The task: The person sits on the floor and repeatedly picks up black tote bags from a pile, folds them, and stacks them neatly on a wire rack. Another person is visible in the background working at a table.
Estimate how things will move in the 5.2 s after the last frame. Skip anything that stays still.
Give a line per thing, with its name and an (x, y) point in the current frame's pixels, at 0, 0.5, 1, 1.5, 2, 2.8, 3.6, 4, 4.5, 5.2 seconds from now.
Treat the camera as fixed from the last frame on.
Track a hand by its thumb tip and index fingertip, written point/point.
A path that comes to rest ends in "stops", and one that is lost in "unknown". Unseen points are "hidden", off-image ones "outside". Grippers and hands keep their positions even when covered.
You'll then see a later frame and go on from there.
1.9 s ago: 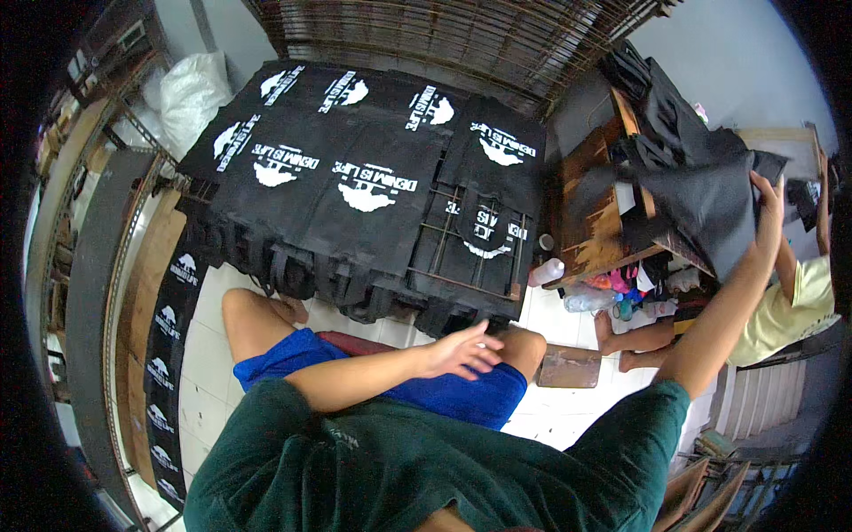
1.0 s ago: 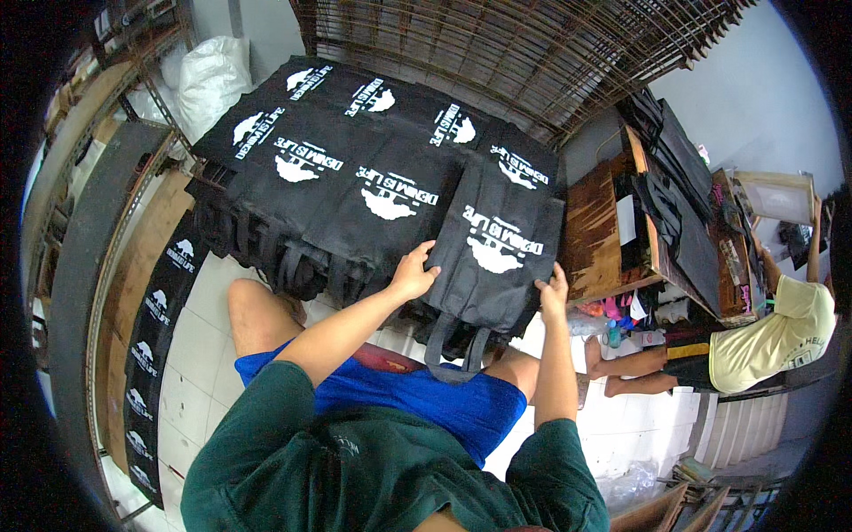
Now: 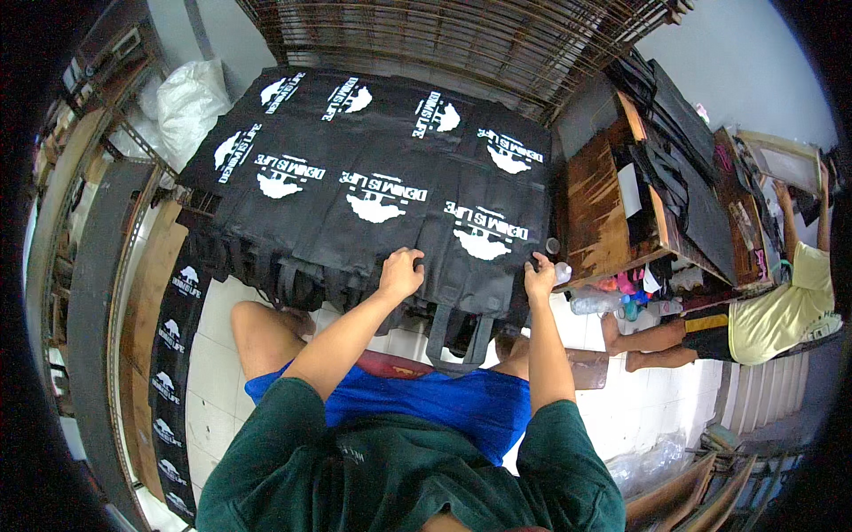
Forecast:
rusty wire grid shelf: hidden hidden hidden (479, 20) outside (385, 172) (376, 182) stops
black printed tote bag: hidden hidden hidden hidden hidden hidden hidden (690, 188) (692, 216) (292, 262)
left hand: (420, 265)/(421, 254) (421, 268)/(421, 256) (423, 273)/(420, 254) (409, 403)/(407, 381) (419, 393)/(417, 371) (419, 388)/(418, 365) (405, 385)/(406, 368) (417, 386)/(413, 367) (616, 173)/(652, 214) (242, 236)/(262, 168)
right hand: (527, 265)/(534, 255) (530, 265)/(536, 256) (533, 264)/(541, 257) (600, 1)/outside outside (475, 277)/(483, 276) (748, 281)/(731, 266) (720, 228)/(715, 219) (724, 218)/(722, 211) (476, 314)/(466, 272)

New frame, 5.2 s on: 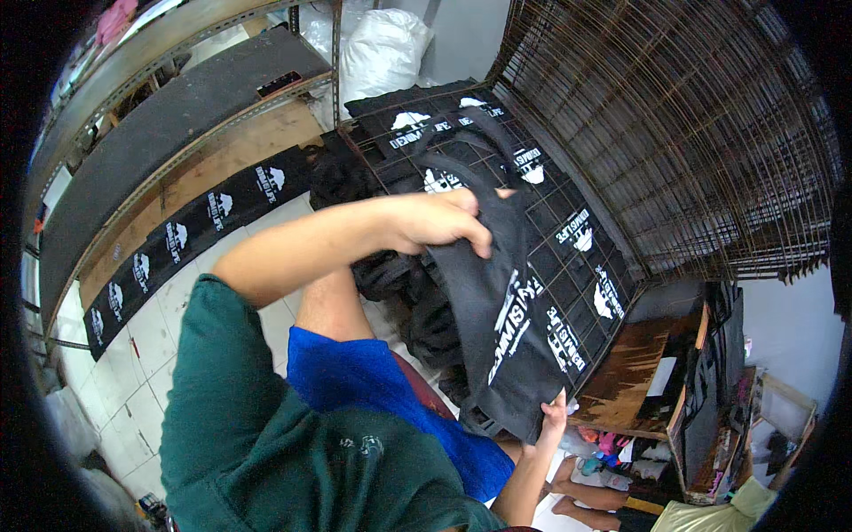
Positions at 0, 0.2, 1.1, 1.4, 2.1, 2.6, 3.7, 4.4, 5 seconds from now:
black printed tote bag: (493, 299) (482, 232) (479, 113) (480, 112) (478, 111) (489, 114) stops
left hand: (485, 257)/(517, 212) (434, 161)/(444, 163) (343, 299)/(340, 281) (339, 292)/(338, 279) (338, 285)/(336, 277) (336, 288)/(338, 279) (419, 415)/(408, 400) (411, 403)/(402, 391) (421, 404)/(412, 392)
right hand: (549, 406)/(554, 373) (562, 342)/(589, 302) (510, 151)/(524, 148) (508, 150)/(522, 147) (512, 146)/(526, 144) (537, 295)/(549, 279) unknown

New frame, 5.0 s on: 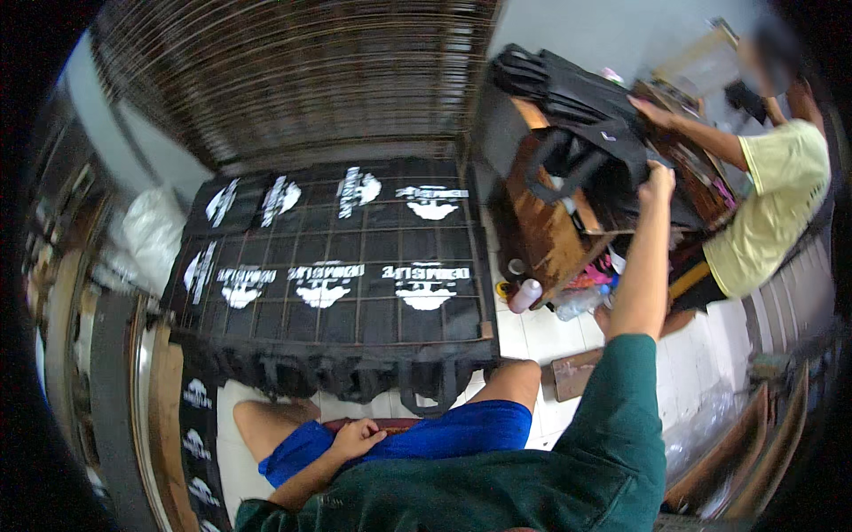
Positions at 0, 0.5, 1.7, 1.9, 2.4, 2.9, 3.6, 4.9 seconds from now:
black printed tote bag: (606, 157) (491, 281) (200, 239) (179, 264) (273, 168) (292, 200) (291, 197) (281, 194)
left hand: (385, 435)/(374, 433) (334, 286)/(360, 276) unknown
right hand: (650, 159)/(657, 153) (536, 232)/(444, 132) (292, 306)/(232, 320) (282, 283)/(286, 261) (345, 150)/(349, 144) (370, 172)/(367, 175) (382, 182)/(389, 185) (494, 324)/(512, 306)

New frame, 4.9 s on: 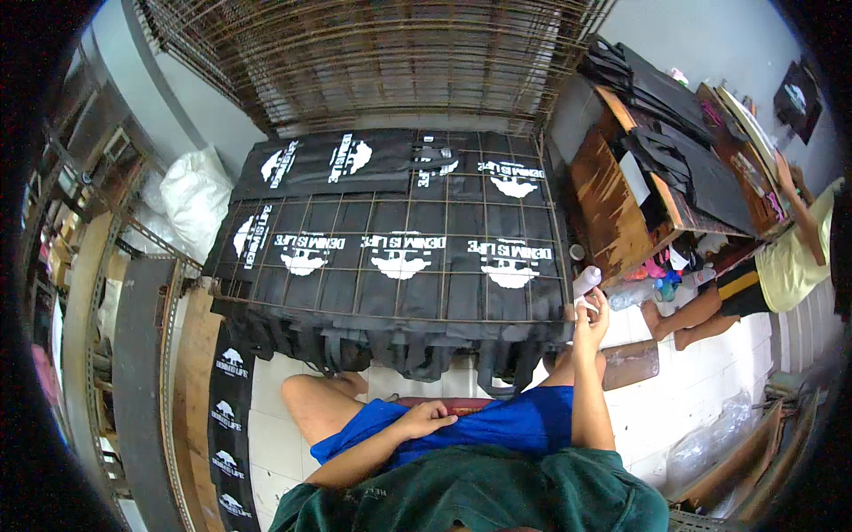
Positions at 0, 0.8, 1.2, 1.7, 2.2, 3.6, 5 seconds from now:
black printed tote bag: hidden hidden (695, 153) (682, 209) (549, 228) (451, 127) (434, 155)
left hand: (456, 421)/(443, 420) (449, 422)/(431, 418) (455, 420)/(440, 413) (461, 302)/(451, 285) (349, 228)/(384, 205) (351, 134)/(339, 116) (376, 185)/(363, 172)
right hand: (579, 303)/(596, 287) (745, 216)/(729, 210) (723, 164)/(718, 160) (681, 149)/(673, 85) (700, 208)/(653, 101) (544, 118)/(538, 118) (546, 172)/(563, 174)

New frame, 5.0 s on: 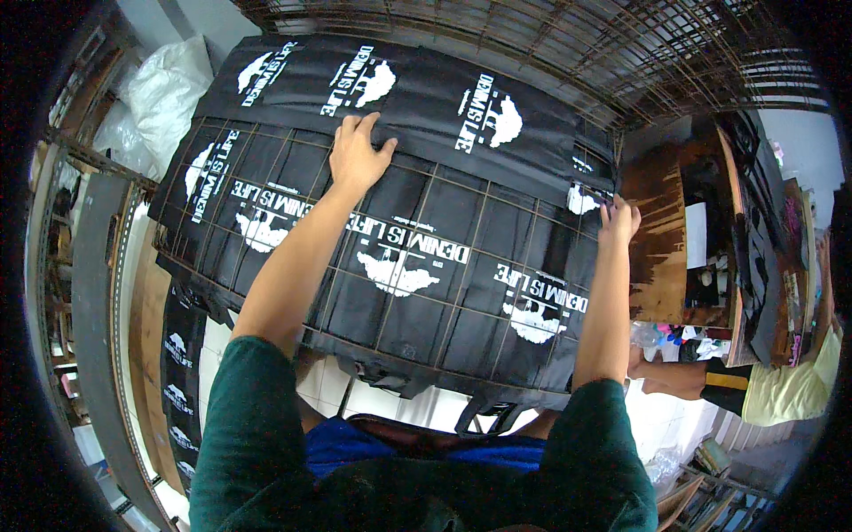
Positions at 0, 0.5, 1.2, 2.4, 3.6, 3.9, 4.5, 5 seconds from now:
black printed tote bag: hidden hidden hidden (750, 258) (323, 379) outside (201, 307) (186, 149)
left hand: (390, 144)/(376, 118) (424, 458)/(418, 445) (423, 437)/(409, 428) (423, 442)/(408, 432) (267, 518)/(290, 459) outside/(151, 487) (89, 314)/(89, 258) (119, 166)/(110, 164)
right hand: (616, 197)/(631, 204) (623, 350)/(640, 343) (632, 401)/(647, 391) (779, 300)/(779, 291) outside (428, 508)/(426, 476) (359, 357)/(366, 270) (255, 173)/(264, 137)

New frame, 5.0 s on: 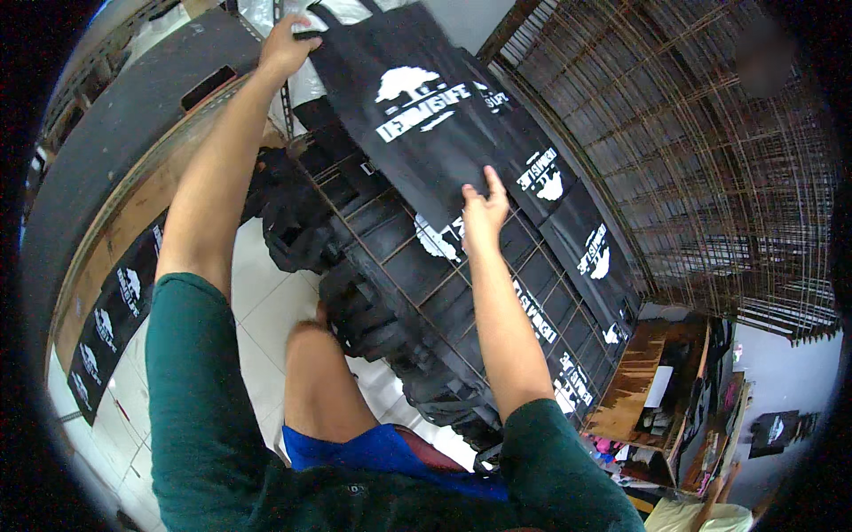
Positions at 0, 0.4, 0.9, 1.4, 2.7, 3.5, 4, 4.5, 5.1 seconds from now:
black printed tote bag: (415, 109) (399, 145) (402, 144) (401, 141) (389, 127) stops
black printed tote bag: hidden hidden hidden hidden hidden (697, 425) (699, 407) (640, 463) (526, 291)
left hand: (327, 42)/(315, 28) (315, 107)/(313, 89) (316, 111)/(310, 97) (317, 110)/(306, 97) (423, 455)/(412, 443) (424, 452)/(412, 442) (451, 478)/(441, 465) (548, 473)/(565, 504) (386, 306)/(396, 249)
right hand: (471, 192)/(493, 172) (442, 207)/(458, 194) (442, 207)/(460, 194) (442, 204)/(461, 195) (649, 471)/(657, 465) (703, 459)/(698, 448) (701, 434)/(697, 436) (710, 448)/(731, 407) (589, 347)/(621, 292)

